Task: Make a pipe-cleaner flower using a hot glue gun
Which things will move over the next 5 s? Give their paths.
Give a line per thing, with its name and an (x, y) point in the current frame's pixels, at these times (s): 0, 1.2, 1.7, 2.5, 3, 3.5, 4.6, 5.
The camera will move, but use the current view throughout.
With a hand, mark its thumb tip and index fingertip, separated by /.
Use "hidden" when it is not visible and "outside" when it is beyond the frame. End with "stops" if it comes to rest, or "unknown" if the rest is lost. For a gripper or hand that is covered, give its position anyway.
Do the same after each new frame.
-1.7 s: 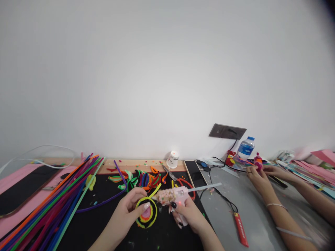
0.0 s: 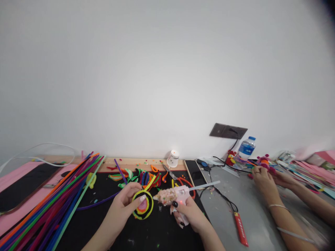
multicolored pipe-cleaner coil: (142, 205) (142, 205) (144, 208) (146, 213) (146, 216) (146, 214) (147, 217) (145, 209)
pink hot glue gun: (177, 197) (177, 197) (178, 197) (178, 198) (180, 195) (216, 182) (228, 192) (228, 192)
left hand: (145, 195)/(142, 191) (145, 194)/(141, 190) (147, 197)/(144, 193) (149, 204)/(147, 200) (150, 205)/(147, 201) (149, 203)/(146, 199) (151, 208)/(149, 204) (147, 200)/(145, 196)
right hand: (172, 202)/(173, 203) (173, 202)/(173, 205) (173, 202)/(174, 203) (173, 203)/(173, 203) (174, 199)/(175, 200) (212, 188)/(208, 184) (164, 196)/(159, 192) (163, 193)/(161, 197)

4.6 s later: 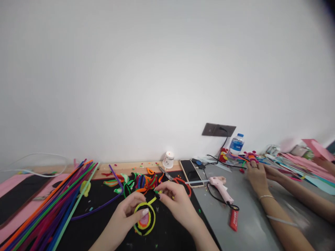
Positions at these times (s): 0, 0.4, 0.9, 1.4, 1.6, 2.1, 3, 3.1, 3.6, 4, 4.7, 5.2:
multicolored pipe-cleaner coil: (144, 218) (141, 211) (139, 207) (136, 203) (136, 203) (135, 201) (144, 204) (144, 204) (145, 204) (146, 205) (145, 208) (145, 209)
left hand: (148, 209)/(145, 205) (143, 202)/(141, 198) (141, 198)/(139, 194) (139, 195)/(135, 191) (138, 195)/(134, 191) (137, 194)/(132, 190) (141, 199)/(137, 192) (142, 199)/(140, 191) (143, 200)/(143, 194) (143, 200)/(143, 194) (144, 202)/(144, 193) (145, 203)/(146, 196)
right hand: (159, 196)/(155, 193) (158, 193)/(156, 198) (157, 197)/(155, 201) (153, 201)/(147, 200) (153, 203)/(146, 201) (143, 205)/(141, 198) (150, 199)/(150, 198) (151, 199)/(150, 197) (152, 199)/(151, 195) (153, 199)/(152, 195) (153, 199)/(151, 198) (153, 200)/(150, 199)

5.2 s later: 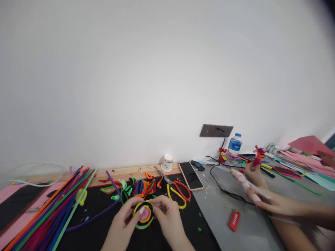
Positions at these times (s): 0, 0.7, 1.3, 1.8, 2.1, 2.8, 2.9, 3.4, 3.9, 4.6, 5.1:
multicolored pipe-cleaner coil: (143, 215) (144, 215) (144, 216) (144, 214) (146, 210) (147, 207) (148, 207) (149, 204) (151, 202) stops
left hand: (143, 210)/(144, 202) (142, 209)/(144, 202) (143, 209)/(144, 203) (146, 214)/(145, 203) (148, 218)/(146, 196) (148, 217)/(144, 196) (149, 217)/(143, 195) (146, 210)/(143, 195) (133, 199)/(134, 208) (150, 210)/(144, 224) (149, 210)/(146, 222)
right hand: (151, 206)/(149, 205) (152, 208)/(149, 205) (153, 208)/(149, 206) (154, 208)/(149, 206) (154, 205)/(151, 203) (155, 203)/(154, 200) (155, 203)/(155, 199) (158, 200)/(158, 196) (159, 196)/(159, 195) (159, 198)/(158, 195) (159, 199)/(159, 195)

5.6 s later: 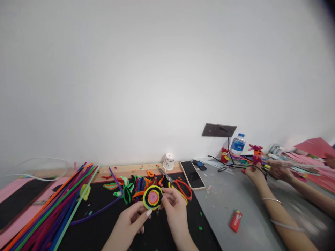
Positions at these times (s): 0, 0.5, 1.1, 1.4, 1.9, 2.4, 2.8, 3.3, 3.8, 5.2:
multicolored pipe-cleaner coil: (153, 197) (153, 198) (151, 199) (151, 200) (149, 202) (150, 202) (151, 202) (149, 203) (150, 204) (144, 214)
left hand: (151, 211)/(153, 210) (150, 208)/(151, 211) (147, 206)/(147, 210) (146, 204)/(146, 209) (136, 195)/(139, 202) (136, 197)/(138, 203) (139, 200)/(137, 210) (133, 196)/(127, 214) (133, 195)/(131, 206) (144, 207)/(145, 201)
right hand: (161, 195)/(161, 193) (161, 195)/(161, 192) (159, 196)/(161, 192) (159, 197)/(160, 193) (158, 198)/(159, 195) (158, 198)/(159, 194) (159, 198)/(159, 195) (159, 201)/(159, 195) (159, 200)/(158, 196) (152, 210)/(150, 201)

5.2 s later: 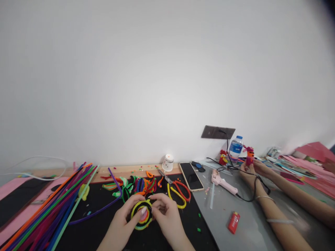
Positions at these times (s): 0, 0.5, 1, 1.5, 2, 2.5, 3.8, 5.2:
pink hot glue gun: (221, 181) (221, 181) (218, 180) (214, 177) (177, 192) (173, 199) (172, 200) (175, 194)
left hand: (143, 208)/(144, 202) (140, 204)/(139, 197) (140, 202)/(139, 196) (139, 202)/(138, 196) (142, 203)/(141, 198) (144, 203)/(142, 197) (144, 201)/(144, 197) (147, 206)/(145, 200)
right hand: (151, 210)/(149, 201) (166, 195)/(163, 192) (228, 186)/(222, 180) (218, 185)/(217, 175) (173, 200)/(172, 190) (168, 206)/(167, 201) (166, 209)/(164, 200) (170, 199)/(170, 196)

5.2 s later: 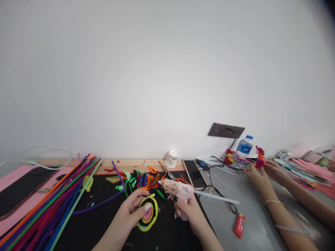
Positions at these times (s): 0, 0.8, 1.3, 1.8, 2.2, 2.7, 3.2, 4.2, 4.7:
multicolored pipe-cleaner coil: (147, 213) (150, 216) (150, 217) (149, 217) (148, 216) (148, 214) (144, 206) (150, 206) (150, 206)
pink hot glue gun: (181, 192) (183, 191) (183, 190) (203, 180) (214, 174) (219, 181) (219, 184) stops
left hand: (152, 203)/(149, 196) (153, 211)/(152, 203) (153, 212)/(152, 204) (152, 210)/(150, 202) (152, 209)/(149, 202) (152, 208)/(149, 201) (146, 202)/(143, 193) (148, 204)/(148, 198) (147, 203)/(149, 198)

